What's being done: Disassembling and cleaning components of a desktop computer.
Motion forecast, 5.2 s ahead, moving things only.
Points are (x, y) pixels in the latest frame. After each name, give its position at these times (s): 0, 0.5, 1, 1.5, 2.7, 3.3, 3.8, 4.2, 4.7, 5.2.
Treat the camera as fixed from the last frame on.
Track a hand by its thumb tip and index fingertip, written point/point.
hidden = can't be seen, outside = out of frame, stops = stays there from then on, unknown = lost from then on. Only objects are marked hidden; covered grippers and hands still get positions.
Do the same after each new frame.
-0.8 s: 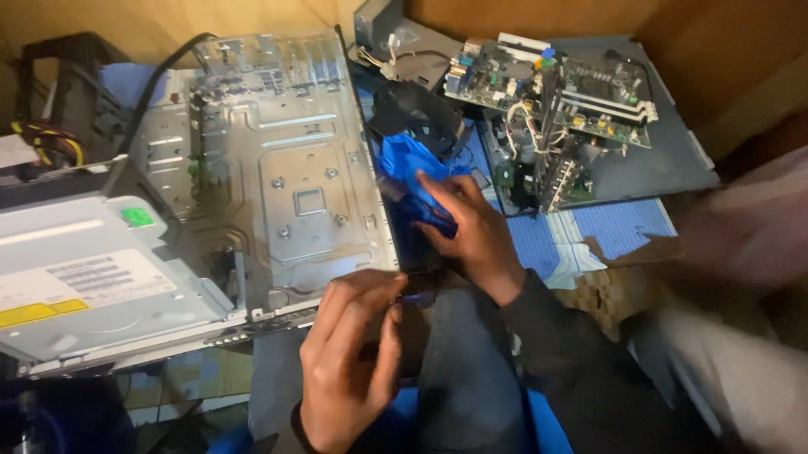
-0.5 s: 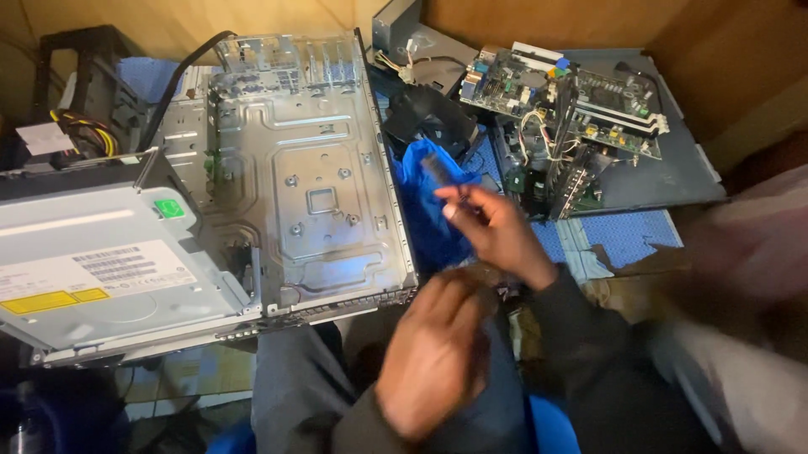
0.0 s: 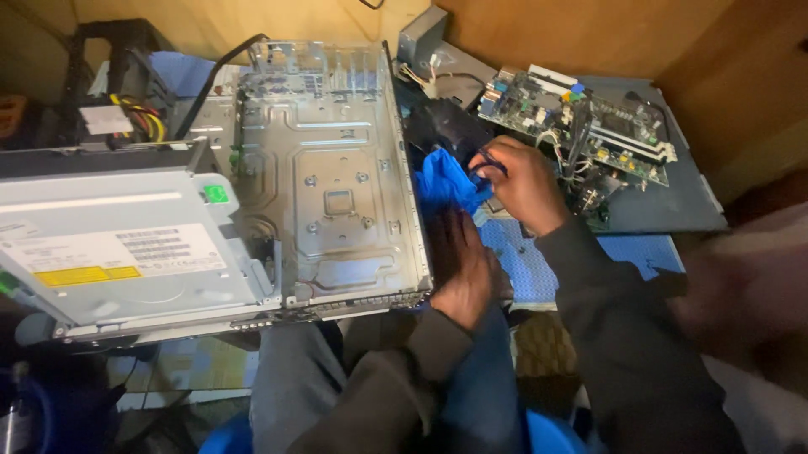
black cooling fan with shroud: (452, 131) (487, 105) (503, 139) (427, 222) (390, 223) (366, 211) (368, 191) (396, 198) (364, 187) (412, 197)
blue toothbrush: (499, 168) (609, 88) (651, 219) (704, 294) (522, 231) (525, 273) (526, 254) (525, 275) (562, 229) (561, 200)
blue cloth: (447, 184) (442, 185) (443, 163) stops
left hand: (488, 249)/(460, 211) (494, 247)/(464, 213) (481, 271)/(473, 231) (437, 292)/(408, 245) (413, 306)/(360, 233) (394, 284)/(334, 209) (402, 268)/(349, 219) (418, 279)/(334, 221) (397, 256)/(363, 219) (343, 224)/(429, 195)
right hand: (481, 171)/(475, 163) (552, 126)/(553, 113) (586, 197)/(571, 196) (646, 295)/(651, 253) (596, 278)/(547, 234) (672, 299)/(634, 240) (600, 321)/(539, 273) (589, 336)/(552, 281) (634, 277)/(627, 255) (613, 246)/(591, 220)

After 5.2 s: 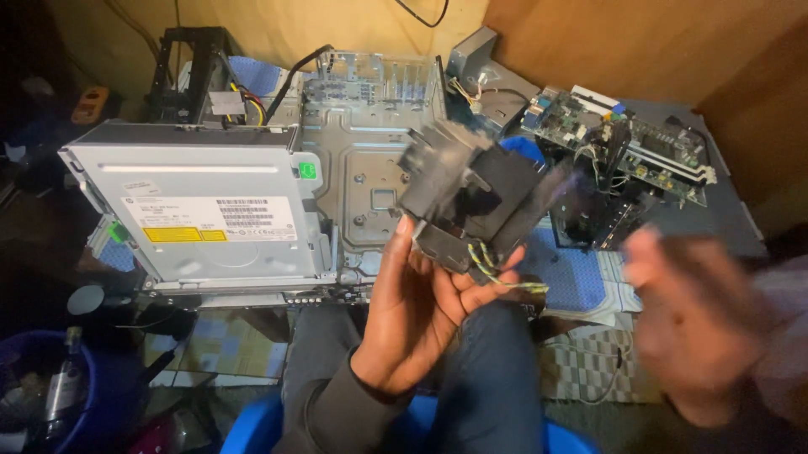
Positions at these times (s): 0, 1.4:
black cooling fan with shroud: (470, 199) (449, 185)
blue toothbrush: (606, 217) (497, 260)
left hand: (405, 218)/(482, 200) (415, 235)/(461, 220)
right hand: (654, 265)/(635, 237) (489, 268)/(506, 252)

